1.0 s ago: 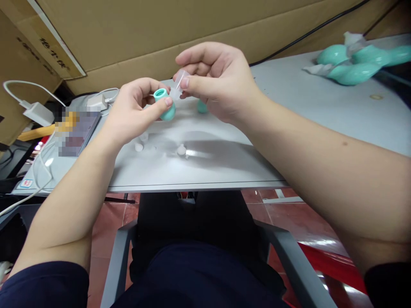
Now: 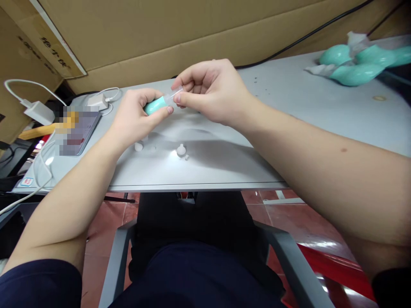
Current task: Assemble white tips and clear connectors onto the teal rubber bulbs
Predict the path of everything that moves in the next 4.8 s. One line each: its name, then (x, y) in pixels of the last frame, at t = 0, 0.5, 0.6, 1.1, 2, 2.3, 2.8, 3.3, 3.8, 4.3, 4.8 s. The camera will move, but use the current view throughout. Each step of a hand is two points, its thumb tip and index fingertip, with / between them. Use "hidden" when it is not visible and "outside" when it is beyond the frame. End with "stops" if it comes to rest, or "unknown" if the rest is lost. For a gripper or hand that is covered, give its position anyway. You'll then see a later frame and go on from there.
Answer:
clear plastic connector: (173, 96) (172, 102) (172, 102) (172, 101) (172, 96) (170, 93) (176, 104) (172, 101) (170, 99) (167, 103) (166, 100)
white nozzle tip: (181, 150) (181, 150) (181, 150) (181, 150) (180, 145) (185, 125) (178, 90) (178, 92) (181, 91) (179, 97) (178, 96)
left hand: (172, 108)/(163, 111) (169, 112)/(164, 113) (170, 114)/(165, 112) (178, 109)/(168, 111) (176, 106)/(168, 104) (183, 103)/(167, 100) (179, 114)/(174, 112) (180, 106)/(171, 110) (183, 103)/(172, 109) (181, 106)/(171, 112) (186, 108)/(168, 106)
right hand: (170, 108)/(177, 95) (163, 115)/(173, 103) (163, 116)/(173, 105) (163, 115)/(172, 102) (177, 143)/(175, 148) (181, 120)/(179, 124) (168, 94)/(176, 82) (167, 96)/(184, 86) (175, 105)/(179, 86) (170, 109)/(176, 97) (163, 110)/(172, 98)

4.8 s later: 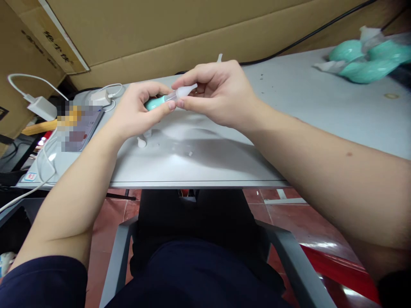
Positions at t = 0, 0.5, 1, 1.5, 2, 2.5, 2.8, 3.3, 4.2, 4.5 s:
teal rubber bulb: (155, 104) (157, 106) (178, 109) (180, 110) (180, 111) (179, 113) stops
clear plastic connector: (171, 97) (173, 97) (186, 92) (183, 96) (182, 97) (180, 100) (179, 101) (180, 101) (179, 105) (179, 105)
white nozzle tip: (184, 92) (185, 86) (190, 76) (186, 85) (184, 86) (180, 89) (179, 91) (180, 91) (179, 96) (179, 96)
left hand: (192, 104)/(172, 103) (190, 102)/(174, 104) (186, 91)/(168, 92) (181, 98)/(168, 98) (180, 118)/(173, 118) (172, 127)/(172, 125) (173, 130)/(172, 129) (171, 131)/(172, 130) stops
right hand: (168, 106)/(177, 94) (168, 104)/(176, 92) (178, 94)/(186, 71) (171, 99)/(180, 85) (179, 104)/(179, 88) (177, 107)/(180, 96) (167, 114)/(182, 105) (177, 111)/(182, 105) (178, 116)/(183, 108) (180, 115)/(183, 108)

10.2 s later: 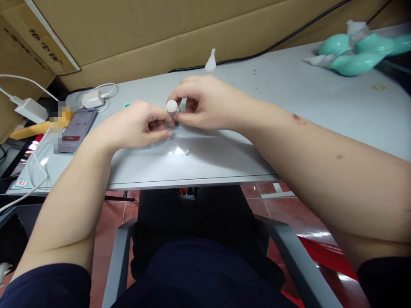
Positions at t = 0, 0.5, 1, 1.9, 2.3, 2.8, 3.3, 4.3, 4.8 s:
teal rubber bulb: (175, 120) (175, 119) (175, 119) (175, 120) (175, 120) (175, 118) (174, 118) (173, 116) (168, 112)
clear plastic connector: (173, 113) (174, 112) (174, 113) (174, 114) (174, 115) (173, 112) (173, 107) (175, 99) (174, 99)
white nozzle tip: (171, 106) (172, 106) (172, 106) (172, 108) (172, 108) (172, 105) (172, 98) (177, 84) (179, 87)
left hand: (166, 134)/(169, 135) (168, 137)/(170, 137) (168, 137)/(170, 138) (169, 139)/(170, 139) (169, 138)/(171, 139) (168, 137)/(171, 137) (168, 136)/(169, 137) (179, 117)/(165, 111) (170, 114)/(174, 111)
right hand: (173, 117)/(170, 113) (176, 115)/(172, 114) (174, 115)/(170, 114) (175, 117)/(170, 116) (177, 116)/(170, 116) (176, 113)/(171, 115) (178, 112)/(178, 113) (169, 111)/(176, 104) (156, 108)/(178, 96)

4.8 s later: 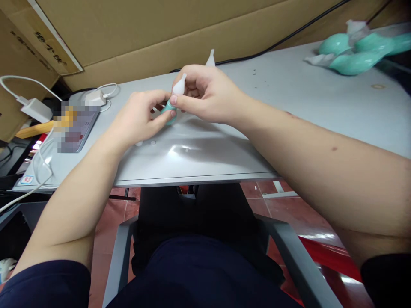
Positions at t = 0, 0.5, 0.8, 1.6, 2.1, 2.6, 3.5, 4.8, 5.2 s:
teal rubber bulb: (168, 111) (168, 116) (166, 114) (159, 105) (159, 106) (157, 104) (155, 104) (166, 98) (165, 97)
clear plastic connector: (174, 98) (173, 101) (173, 98) (168, 96) (168, 94) (166, 88) (169, 94) (178, 92) (178, 92)
white nozzle tip: (179, 86) (180, 84) (182, 81) (178, 86) (182, 82) (189, 88) hidden (181, 128) (181, 128)
left hand: (170, 113)/(175, 111) (171, 112)/(175, 107) (175, 105)/(175, 102) (168, 104)/(170, 99) (167, 101)/(167, 99) (168, 95)/(165, 91) (164, 102)/(166, 95) (178, 101)/(176, 96) (177, 95)/(176, 94)
right hand: (157, 107)/(178, 96) (166, 95)/(174, 97) (164, 97)/(175, 93) (171, 97)/(169, 94) (171, 90)/(172, 90) (183, 98)/(183, 94) unknown

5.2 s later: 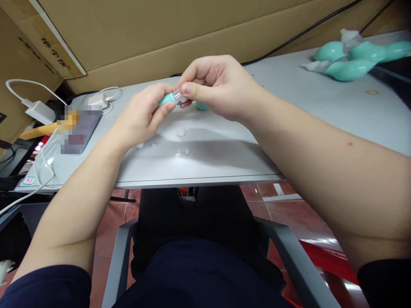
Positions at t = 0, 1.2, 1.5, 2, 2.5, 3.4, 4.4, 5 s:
teal rubber bulb: (166, 101) (158, 106) (161, 104) (161, 110) (165, 115) (179, 111) (177, 110) (175, 111)
clear plastic connector: (179, 97) (177, 99) (184, 90) (177, 113) (176, 124) (193, 112) hidden (190, 122)
white nozzle tip: (181, 132) (181, 132) (181, 132) (181, 132) (181, 132) (181, 132) (181, 131) (178, 120)
left hand: (178, 99)/(177, 98) (181, 104)/(178, 107) (175, 104)/(175, 101) (165, 101)/(161, 102) (163, 110)/(160, 113) (176, 109)/(176, 106) (173, 115)/(180, 105) (170, 95)/(182, 93)
right hand: (168, 101)/(184, 95) (167, 97)/(180, 91) (171, 90)/(188, 86) (168, 114)/(175, 113) (171, 129)/(172, 126) (186, 121)/(192, 117) (182, 132)/(184, 133) (176, 115)/(178, 115)

